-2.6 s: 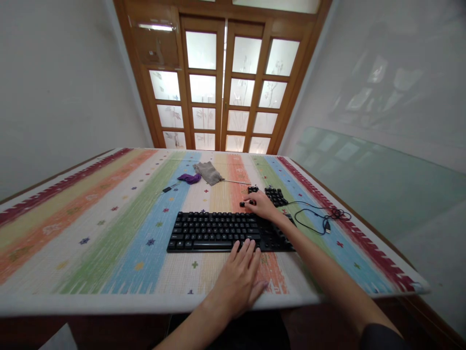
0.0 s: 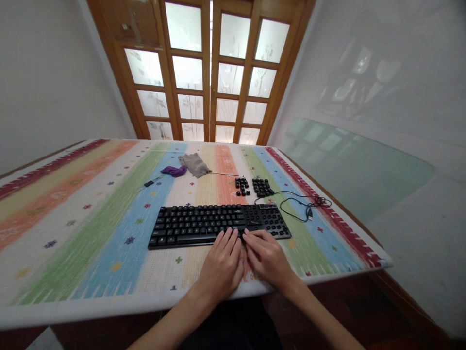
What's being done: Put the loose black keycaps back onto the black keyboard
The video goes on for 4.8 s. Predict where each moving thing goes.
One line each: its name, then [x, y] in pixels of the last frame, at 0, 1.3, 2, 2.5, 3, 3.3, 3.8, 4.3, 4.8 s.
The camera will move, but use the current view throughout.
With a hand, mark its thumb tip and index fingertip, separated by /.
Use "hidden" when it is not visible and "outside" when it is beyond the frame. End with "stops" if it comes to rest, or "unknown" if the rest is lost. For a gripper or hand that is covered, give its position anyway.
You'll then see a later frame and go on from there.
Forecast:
black wired keyboard: [220, 226] [202, 228] [202, 228] [193, 224] [193, 225] [193, 226] stops
black keycap: [242, 236] [226, 241] [226, 241] hidden hidden hidden hidden hidden hidden
black keycap: [248, 193] [248, 193] [248, 193] [248, 193] [248, 193] [248, 193] [248, 193] [240, 207] [237, 236]
left hand: [240, 257]/[244, 240] [220, 249]/[219, 209] [224, 252]/[226, 211] [216, 244]/[218, 206] [226, 221]/[220, 204] [226, 224]/[221, 207] stops
right hand: [250, 246]/[239, 237] [239, 242]/[229, 239] [277, 194]/[276, 197] [277, 203]/[280, 208] [265, 194]/[267, 198] [253, 193]/[253, 195] [250, 195]/[247, 195] [242, 211]/[240, 208] [240, 239]/[235, 240]

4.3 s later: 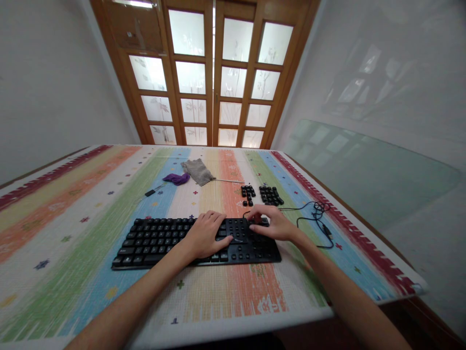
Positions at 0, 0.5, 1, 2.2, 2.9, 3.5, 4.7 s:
black keycap: [249, 222] [247, 256] stops
black keycap: [250, 203] [250, 203] [250, 203] [250, 203] [250, 203] [242, 232] [239, 257]
left hand: [232, 238]/[228, 220] [231, 237]/[230, 222] [231, 238]/[230, 222] [231, 237]/[229, 222] [235, 243]/[232, 223] [233, 268]/[235, 217] [233, 267]/[236, 218]
right hand: [252, 227]/[249, 222] [251, 260]/[244, 260] [246, 261]/[251, 266] [252, 231]/[247, 231] [252, 207]/[251, 207] [246, 239]/[240, 232] [238, 260]/[244, 266]

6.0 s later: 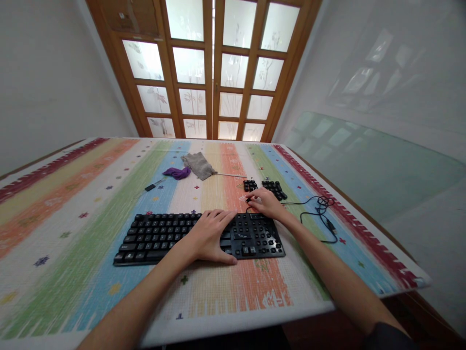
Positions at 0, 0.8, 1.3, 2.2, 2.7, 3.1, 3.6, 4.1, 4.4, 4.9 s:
black keycap: [248, 200] [237, 243] [236, 249] [235, 249] [235, 249] [237, 249] [239, 249] hidden hidden hidden
black keycap: [251, 193] [251, 193] [251, 193] [251, 193] [251, 193] [251, 193] [251, 193] [251, 193] [249, 197] [243, 238]
left hand: [234, 264]/[238, 215] [235, 262]/[238, 215] [236, 261]/[239, 216] [237, 261]/[239, 216] [235, 258]/[240, 217] [235, 258]/[240, 218] [235, 262]/[237, 221] [242, 261]/[237, 218] [241, 249]/[238, 219] unknown
right hand: [249, 203]/[245, 200] [240, 249]/[239, 250] [237, 254]/[238, 251] [236, 253]/[238, 252] [237, 253]/[243, 259] [238, 256]/[238, 259] [251, 193]/[253, 199] [253, 195]/[252, 198] [250, 199]/[249, 198] [245, 243]/[243, 241]

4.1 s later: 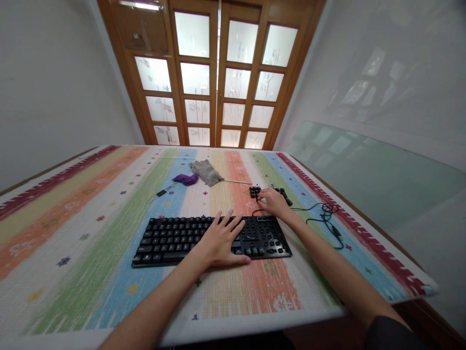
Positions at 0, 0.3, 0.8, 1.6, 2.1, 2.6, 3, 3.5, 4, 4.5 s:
black keycap: [258, 199] [255, 203] [252, 242] [251, 242] [253, 243] hidden hidden hidden hidden hidden
black keycap: hidden hidden [251, 188] [251, 188] [251, 188] [252, 188] [250, 187] [244, 196] [241, 215] [242, 216]
left hand: [253, 264]/[246, 223] [252, 253]/[246, 224] unknown
right hand: [260, 201]/[258, 204] [257, 205]/[256, 204] [255, 246]/[253, 245] [257, 261]/[247, 251] [266, 216]/[261, 218] [256, 188]/[250, 189] [251, 188]/[249, 190] [244, 196]/[243, 189] [242, 217]/[240, 211] [243, 217]/[242, 217]

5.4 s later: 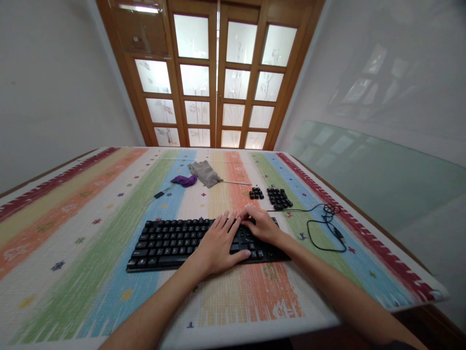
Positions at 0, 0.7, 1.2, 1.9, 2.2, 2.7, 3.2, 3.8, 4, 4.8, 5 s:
black keycap: [254, 189] [254, 189] [254, 189] [253, 188] [253, 186] [244, 217] [244, 218] [245, 218] [244, 218] [244, 220] hidden
right hand: [243, 220]/[242, 222] [240, 221]/[242, 222] [261, 194]/[259, 195] [252, 188]/[253, 190] [252, 184]/[253, 188] [245, 219]/[247, 220] [244, 219]/[245, 220] [244, 222]/[247, 221] [242, 222]/[245, 222] [256, 192]/[255, 193] [259, 189]/[257, 188]

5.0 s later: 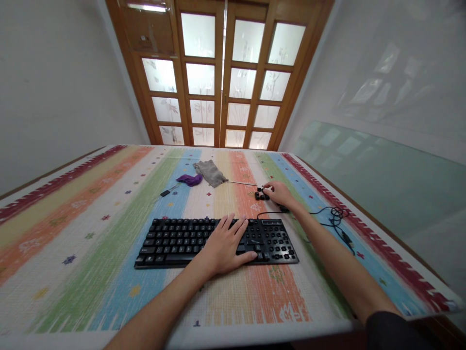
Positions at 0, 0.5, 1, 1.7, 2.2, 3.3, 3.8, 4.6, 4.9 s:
black keycap: [264, 189] [263, 189] [262, 193] [255, 220] stops
right hand: [265, 190]/[262, 189] [264, 190]/[262, 190] [262, 194]/[261, 194] [257, 221]/[254, 222] [257, 220]/[254, 221] [257, 221]/[253, 222] [254, 220]/[256, 225] [254, 223]/[254, 223] [258, 203]/[256, 202]

